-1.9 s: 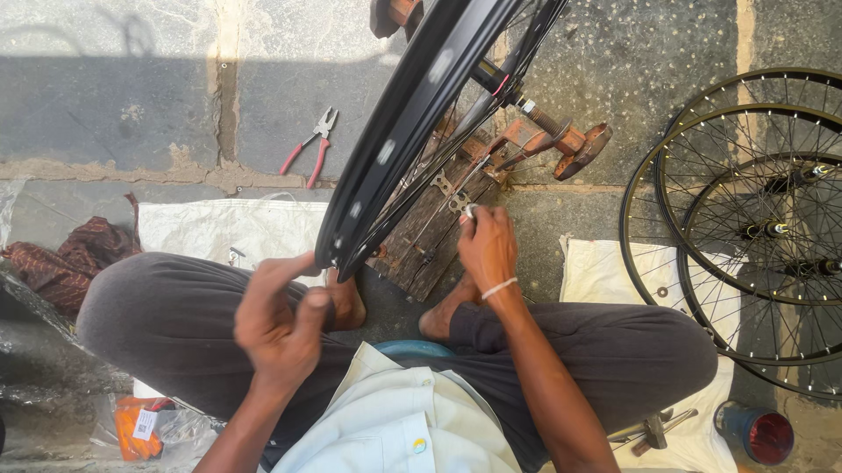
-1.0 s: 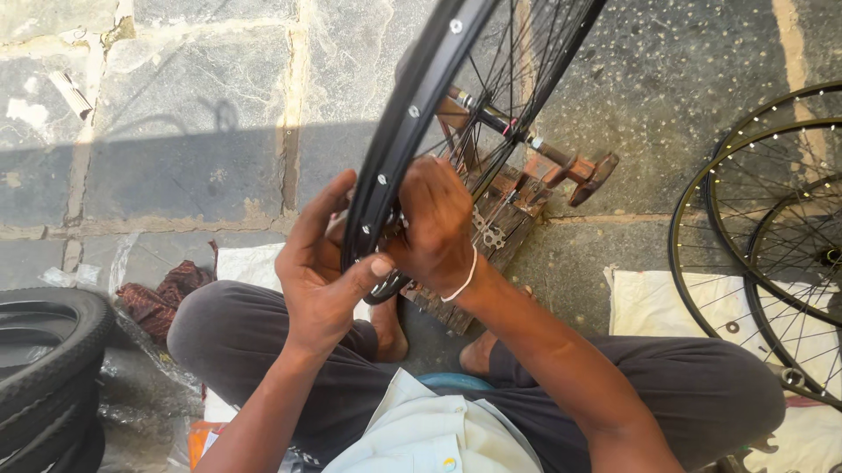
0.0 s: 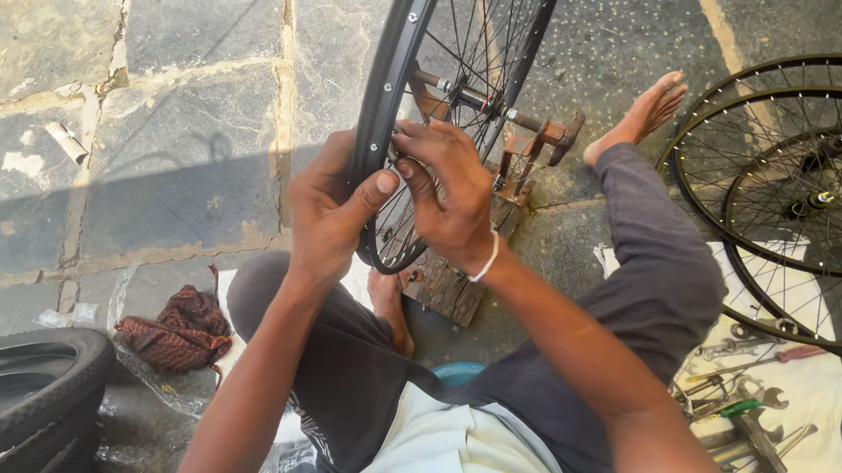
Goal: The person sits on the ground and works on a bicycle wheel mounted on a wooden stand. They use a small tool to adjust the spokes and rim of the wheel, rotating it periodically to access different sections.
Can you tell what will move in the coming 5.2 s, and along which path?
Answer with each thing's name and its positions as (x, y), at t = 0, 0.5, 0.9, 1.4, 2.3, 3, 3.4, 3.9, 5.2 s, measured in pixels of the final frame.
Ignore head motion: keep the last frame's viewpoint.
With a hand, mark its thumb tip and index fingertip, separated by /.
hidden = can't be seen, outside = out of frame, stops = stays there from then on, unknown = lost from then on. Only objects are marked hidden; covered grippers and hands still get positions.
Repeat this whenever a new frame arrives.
black spoked bicycle wheel: (463, 97) (458, 88) (460, 92) (468, 93) (475, 94) (480, 93) (473, 88) (476, 94) (468, 91)
small round metal spoke wrench: (397, 155) (387, 151) (402, 159) (408, 153) (390, 170) (397, 156) (408, 139) (399, 151) (410, 190)
left hand: (394, 177)/(388, 131) (384, 172)/(345, 136) (377, 212)/(341, 171) (354, 184)/(346, 189) (364, 173)/(372, 163) (360, 152)/(358, 140) (364, 153)/(361, 139) (368, 160)/(372, 158) (335, 181)/(335, 157)
right hand: (401, 161)/(406, 131) (378, 151)/(378, 119) (408, 171)/(412, 141) (405, 179)/(406, 139) (384, 196)/(394, 167) (387, 146)/(392, 121) (416, 148)/(415, 120) (389, 182)/(389, 132) (410, 211)/(414, 176)

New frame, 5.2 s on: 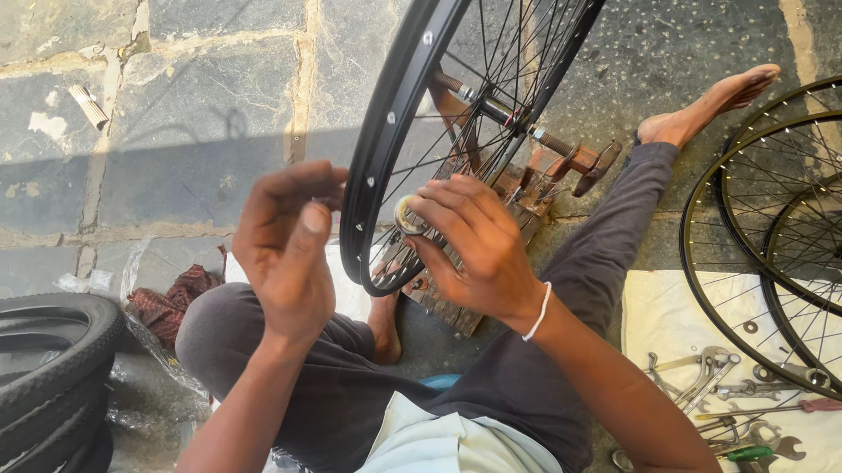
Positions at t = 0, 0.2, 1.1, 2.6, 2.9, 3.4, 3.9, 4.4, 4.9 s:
black spoked bicycle wheel: (483, 108) (481, 111) (490, 118) (457, 117) (469, 113) (500, 125) (506, 132) (511, 132) (493, 131)
small round metal spoke wrench: (410, 214) (388, 206) (395, 185) (616, 236) (517, 312) (494, 294) (497, 282) (481, 276) (492, 242)
left hand: (318, 209)/(322, 177) (352, 224)/(357, 211) (364, 187)/(385, 170) (386, 69)/(392, 96) (298, 214)/(372, 249) (438, 208)/(432, 213) (443, 219)/(438, 220) (441, 219)/(436, 220) (413, 196)/(416, 196)
right hand: (410, 237)/(415, 200) (398, 234)/(395, 182) (383, 207)/(398, 182) (608, 249)/(616, 245) (511, 310)/(511, 318) (484, 306)/(494, 292) (488, 295)/(497, 281) (474, 282)/(485, 283) (465, 234)/(489, 262)

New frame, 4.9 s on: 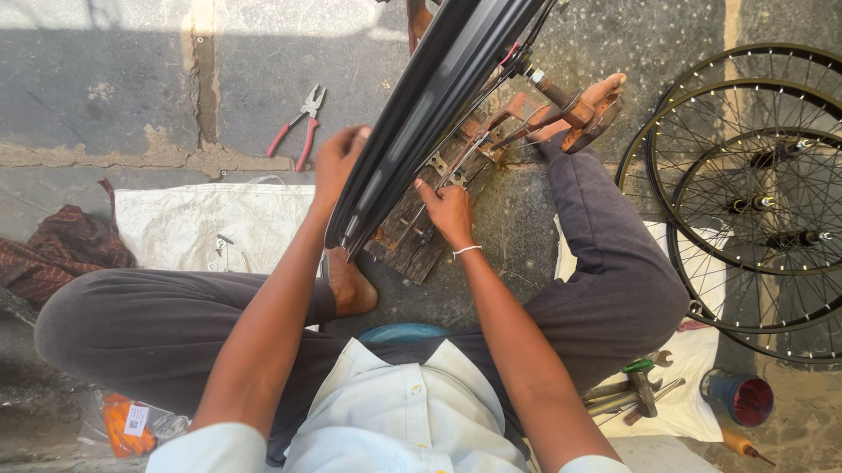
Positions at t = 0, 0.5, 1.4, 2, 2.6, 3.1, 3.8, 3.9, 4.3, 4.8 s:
black spoked bicycle wheel: (463, 63) (460, 65) (466, 60) (504, 53) (528, 52) (542, 65) (541, 53) (513, 44) (510, 47) (538, 57)
small round metal spoke wrench: (446, 191) (447, 190) (438, 201) (402, 174) (401, 160) (405, 137) (446, 192) (394, 178) (359, 181) (390, 161)
left hand: (363, 136)/(364, 133) (378, 241)/(370, 231) (363, 255)/(348, 233) (375, 229)/(330, 152) (387, 213)/(345, 120) (408, 190)/(366, 108) (342, 241)/(312, 153) (332, 221)/(316, 176) (328, 211)/(328, 181) (370, 168)/(369, 139)
right hand: (418, 180)/(441, 211) (417, 182)/(443, 214) (422, 204)/(436, 207) (404, 220)/(370, 131) (391, 146)/(420, 134) (388, 144)/(420, 102) (424, 223)/(462, 187) (383, 203)/(407, 163) (352, 213)/(355, 163) (364, 191)/(399, 160)

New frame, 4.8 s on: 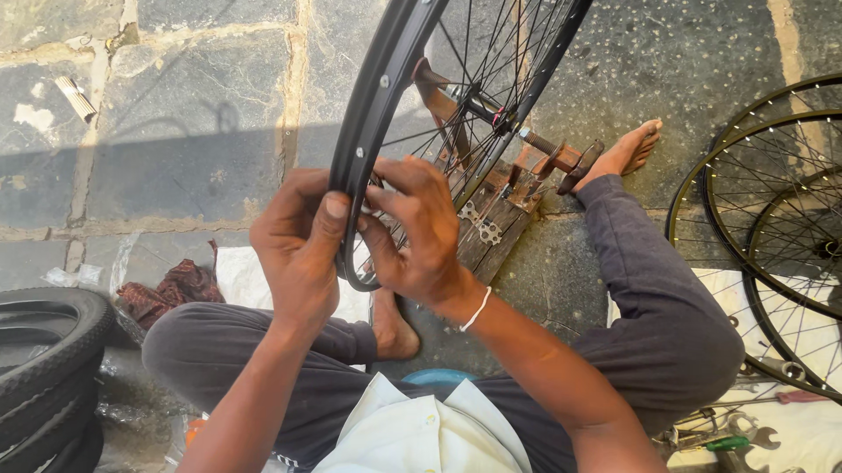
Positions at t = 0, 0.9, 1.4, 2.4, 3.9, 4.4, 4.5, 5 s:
black spoked bicycle wheel: (471, 109) (484, 119) (480, 120) (464, 117) (497, 106) (491, 107) (489, 104) (499, 114)
small round metal spoke wrench: (371, 192) (481, 236) (483, 238) (451, 250) (392, 194) (386, 188) (376, 190) (412, 167)
left hand: (346, 192)/(355, 176) (377, 270)/(387, 265) (412, 277)/(407, 266) (345, 284)/(356, 263) (341, 199)/(367, 203) (333, 196)/(340, 203) (327, 197)/(325, 199) (339, 189)/(340, 175)
right hand: (355, 215)/(375, 190) (456, 229)/(480, 255) (457, 231)/(482, 259) (445, 263)/(453, 253) (394, 203)/(398, 168) (390, 207)/(350, 150) (391, 208)/(372, 167) (406, 171)/(419, 137)

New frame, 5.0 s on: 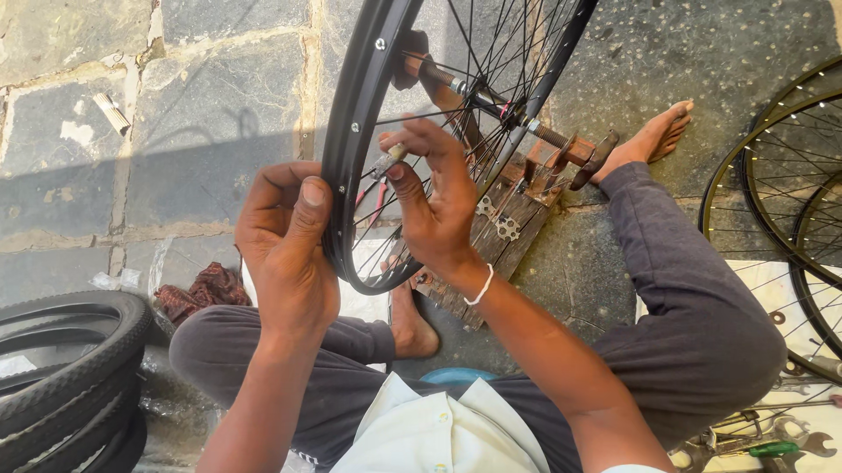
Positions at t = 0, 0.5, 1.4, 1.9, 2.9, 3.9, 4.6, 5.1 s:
black spoked bicycle wheel: (474, 100) (482, 102) (463, 111) (505, 100) (487, 109) (474, 114) (477, 112) (471, 107)
small round metal spoke wrench: (391, 160) (380, 212) (369, 176) (504, 242) (497, 231) (383, 251) (378, 196) (415, 191)
left hand: (311, 185)/(316, 172) (339, 220)/(331, 201) (337, 172)/(350, 155) (331, 259)/(363, 261) (422, 273)/(411, 253) (362, 274)/(375, 269) (342, 208)/(347, 193) (323, 228)/(319, 196)
right hand: (385, 165)/(396, 129) (375, 226)/(388, 194) (362, 193)/(379, 171) (496, 237)/(505, 255) (472, 226)/(496, 253) (386, 265)/(379, 241) (371, 190)/(376, 182) (405, 214)/(436, 181)

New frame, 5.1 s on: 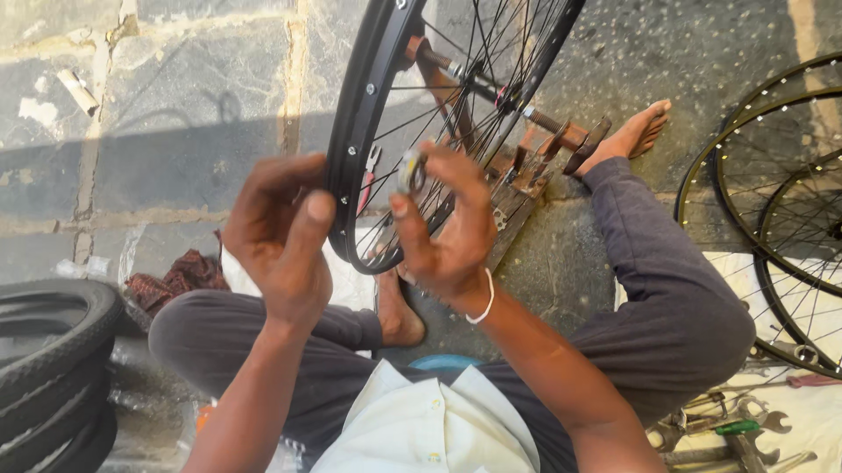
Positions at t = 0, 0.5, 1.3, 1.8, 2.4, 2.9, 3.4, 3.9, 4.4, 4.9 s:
black spoked bicycle wheel: (471, 89) (476, 90) (476, 92) (478, 96) (475, 88) (477, 92) (431, 108) (487, 100) (475, 101) (477, 106)
small round metal spoke wrench: (412, 172) (366, 178) (378, 165) (380, 177) (368, 185) (371, 189) (414, 80) (487, 248) (483, 222) (485, 223)
left hand: (321, 205)/(316, 175) (328, 186)/(331, 181) (314, 168)/(347, 151) (325, 169)/(332, 169) (333, 187)/(338, 178) (333, 182)/(342, 186) (349, 91)/(339, 67) (359, 244)/(369, 247) (407, 263)/(411, 267) (413, 263)/(409, 261)
right hand: (401, 196)/(433, 163) (361, 209)/(351, 158) (380, 184)/(390, 151) (374, 164)/(372, 138) (369, 215)/(355, 165) (368, 180)/(369, 165) (421, 111)/(427, 105) (474, 248)/(486, 264) (459, 216)/(480, 243) (461, 216)/(482, 245)

